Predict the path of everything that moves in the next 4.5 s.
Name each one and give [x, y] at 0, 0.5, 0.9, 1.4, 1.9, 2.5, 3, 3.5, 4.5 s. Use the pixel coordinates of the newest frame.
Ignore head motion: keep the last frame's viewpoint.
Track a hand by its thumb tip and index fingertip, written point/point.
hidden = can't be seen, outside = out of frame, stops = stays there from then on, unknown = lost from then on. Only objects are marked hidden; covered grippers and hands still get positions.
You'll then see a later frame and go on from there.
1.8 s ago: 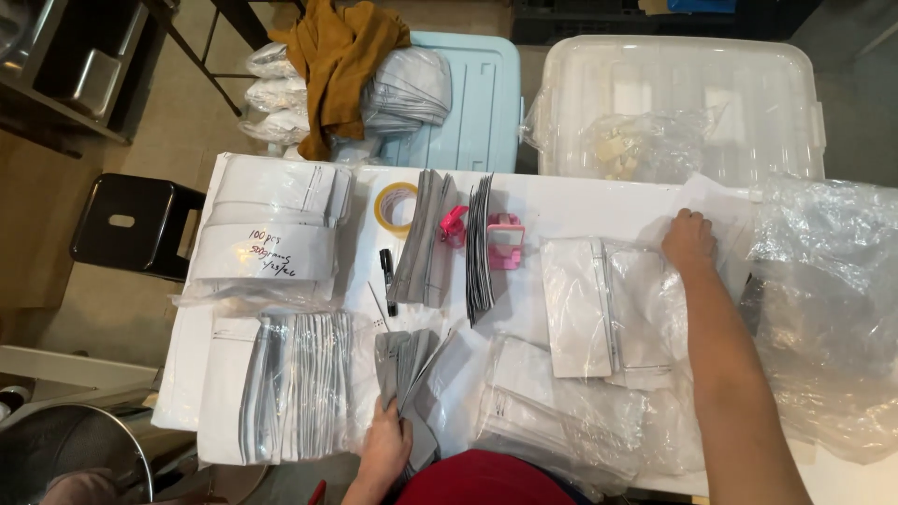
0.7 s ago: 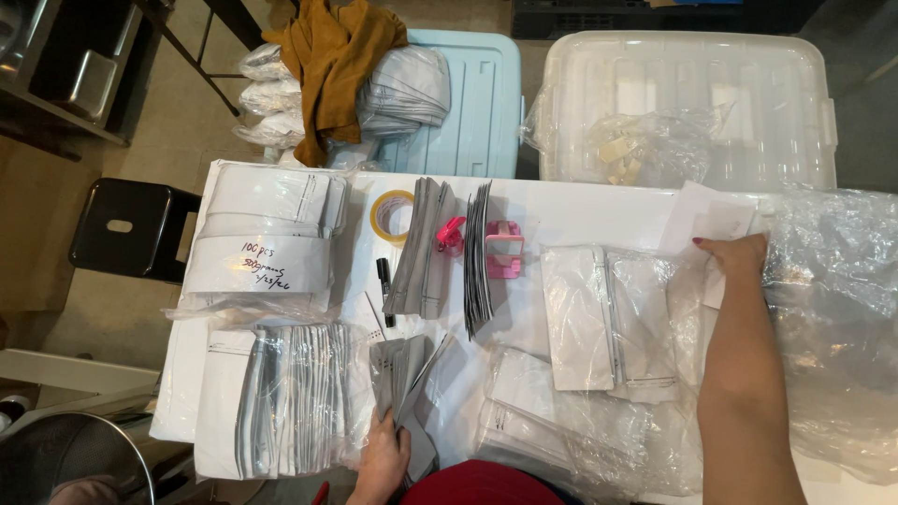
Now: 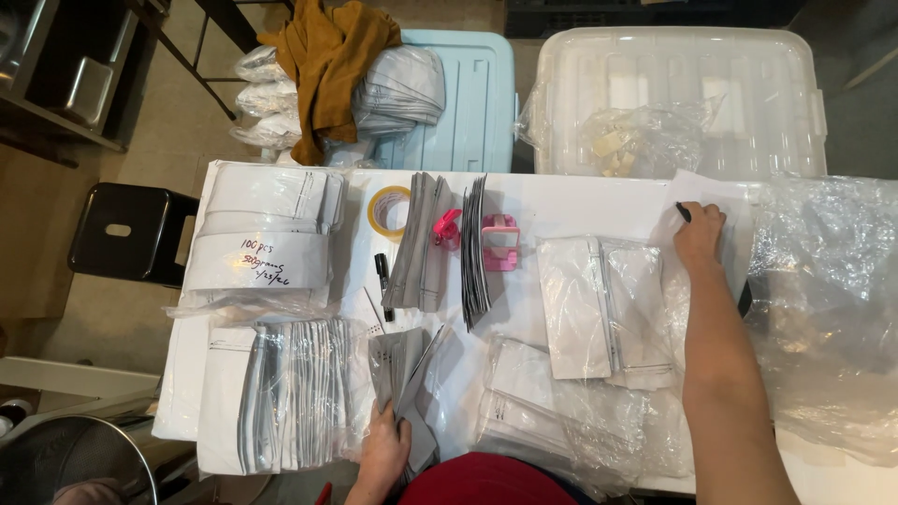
black pen: [685, 213] [689, 219] [698, 235] stops
stack of white pouches with printed lines: [404, 386] [406, 388] [406, 381] [417, 391] [407, 413] stops
left hand: [402, 420]/[403, 406] [404, 422]/[403, 406] [411, 416]/[403, 397] [431, 430]/[420, 412] [432, 440]/[410, 410] stops
right hand: [693, 224]/[682, 202] [680, 224]/[706, 208] [526, 331]/[525, 323] [415, 393]/[434, 366] [416, 403]/[429, 375] [425, 401]/[440, 368] [435, 395]/[440, 367] [423, 408]/[446, 360] [410, 414]/[426, 381]

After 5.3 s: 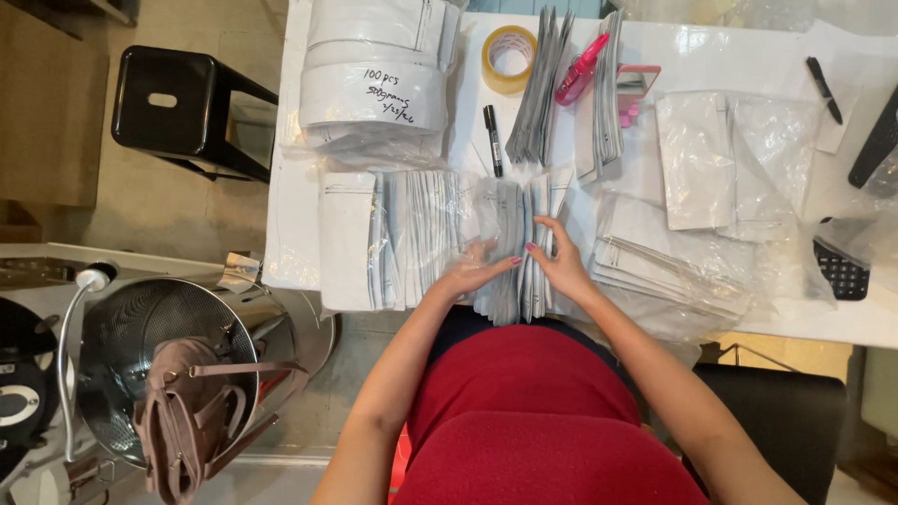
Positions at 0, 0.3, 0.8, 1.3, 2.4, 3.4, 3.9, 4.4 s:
stack of white pouches with printed lines: [515, 245] [515, 242] [513, 241] [516, 250] [493, 240] [497, 241] [408, 193] [404, 197]
left hand: [521, 261]/[495, 246] [510, 246]/[497, 240] [507, 252]/[513, 245] [502, 265]/[519, 242] [490, 259]/[508, 224] [517, 242]/[506, 256] [410, 205]/[412, 206] [417, 185]/[406, 195]
right hand: [526, 244]/[535, 216] [532, 241]/[534, 214] [499, 247]/[550, 210] [523, 261]/[549, 230] [624, 212]/[663, 178] [496, 275]/[521, 223] [395, 253]/[413, 184] [416, 240]/[413, 201]

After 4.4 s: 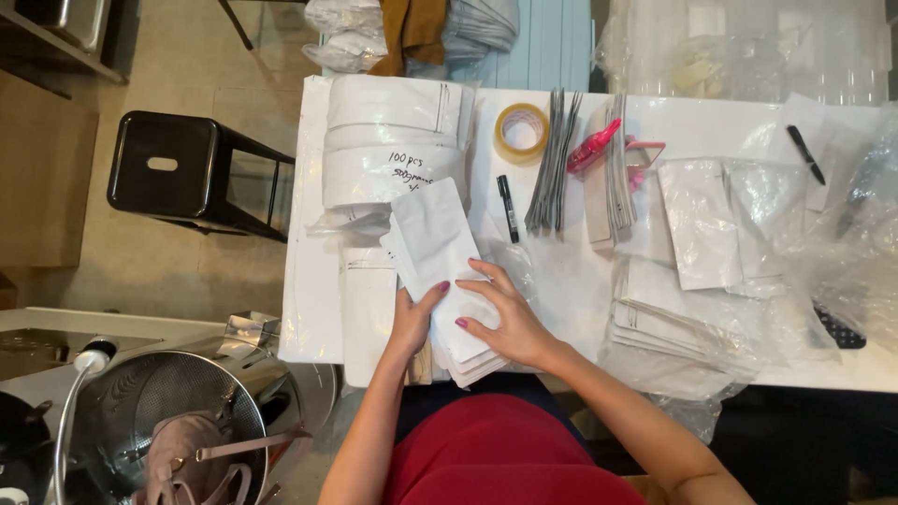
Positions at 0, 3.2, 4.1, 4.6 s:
stack of white pouches with printed lines: [445, 281] [275, 287] [300, 286] [351, 310]
left hand: [459, 270]/[442, 275] [259, 289]/[281, 276] [295, 283]/[317, 284] [365, 327]/[359, 320]
right hand: [460, 325]/[455, 285] [711, 206]/[728, 205] [300, 296]/[340, 260] [350, 343]/[377, 290]

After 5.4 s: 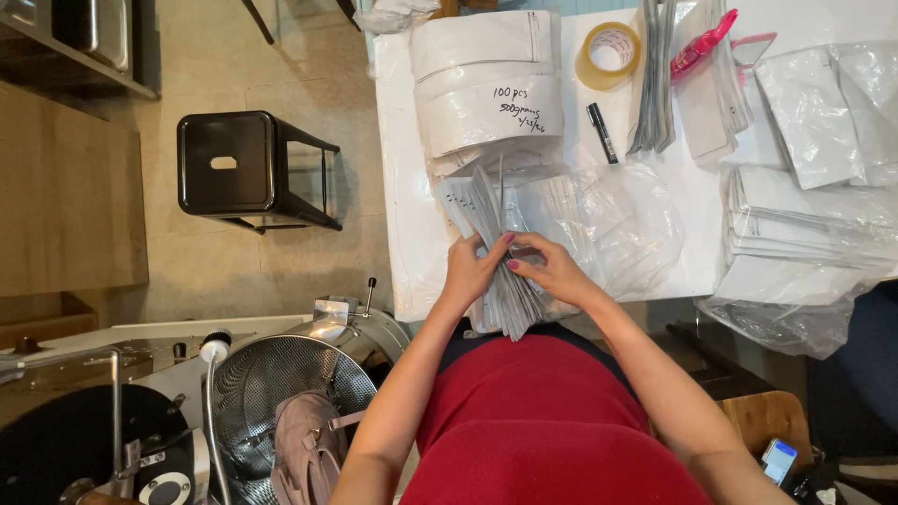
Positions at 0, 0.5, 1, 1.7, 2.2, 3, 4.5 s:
right hand: [509, 263]/[506, 240] [542, 243]/[527, 219] [510, 269]/[514, 229] [521, 254]/[521, 224] [525, 244]/[517, 228] [535, 243]/[517, 230] [511, 267]/[512, 245]

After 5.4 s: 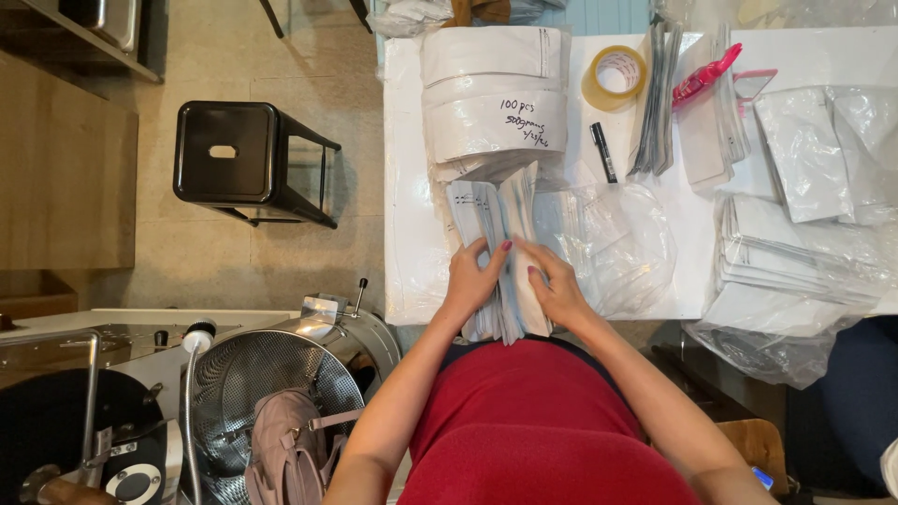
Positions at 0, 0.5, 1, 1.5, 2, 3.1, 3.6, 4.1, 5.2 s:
stack of white pouches with printed lines: [491, 255] [491, 256] [488, 256] [487, 255] [488, 256] [497, 248] [500, 251] [499, 254] [511, 252]
bunch of white pouches: hidden hidden hidden hidden [534, 244] [755, 116] [770, 117] stops
left hand: [509, 243]/[497, 254] [509, 243]/[497, 257] [495, 236]/[503, 245] [498, 237]/[505, 242] [493, 260]/[500, 237] [500, 261]/[502, 228] [504, 262]/[507, 235] [504, 262]/[505, 231] [508, 260]/[508, 217]
right hand: [528, 265]/[514, 242] [504, 278]/[508, 245] [503, 283]/[509, 250] [496, 290]/[514, 233] [516, 257]/[531, 238] [753, 122]/[769, 105] [751, 146]/[787, 105] [789, 159]/[826, 133] outside

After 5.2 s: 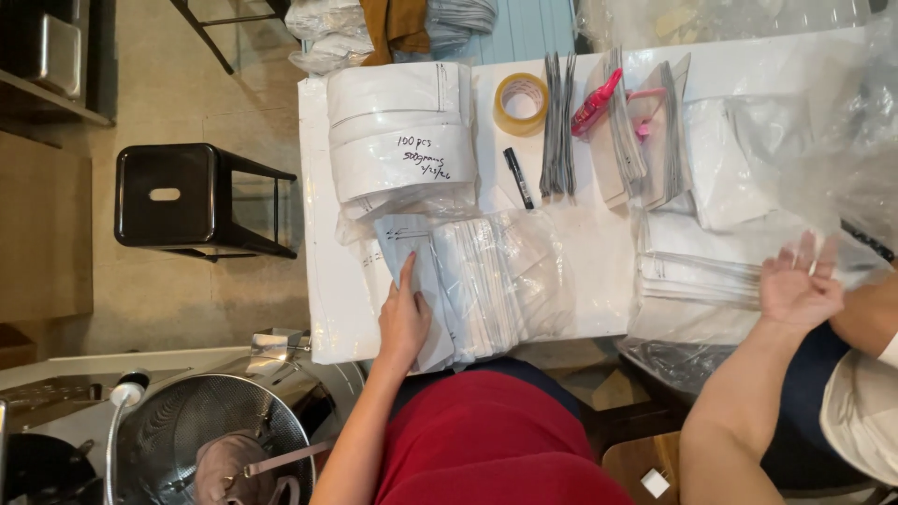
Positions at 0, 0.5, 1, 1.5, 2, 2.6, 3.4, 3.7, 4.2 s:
small bundle of white pouches: [769, 164] [769, 164] [769, 164] [769, 164] [769, 164] [774, 156] [770, 147] [776, 203] [760, 353]
right hand: [810, 272]/[819, 236] [759, 221]/[769, 216] [753, 193]/[744, 191] [772, 206]/[756, 206] [753, 205]/[739, 190] [781, 181]/[807, 183] [758, 169]/[779, 164] [785, 212]/[794, 206] [769, 356]/[780, 350]

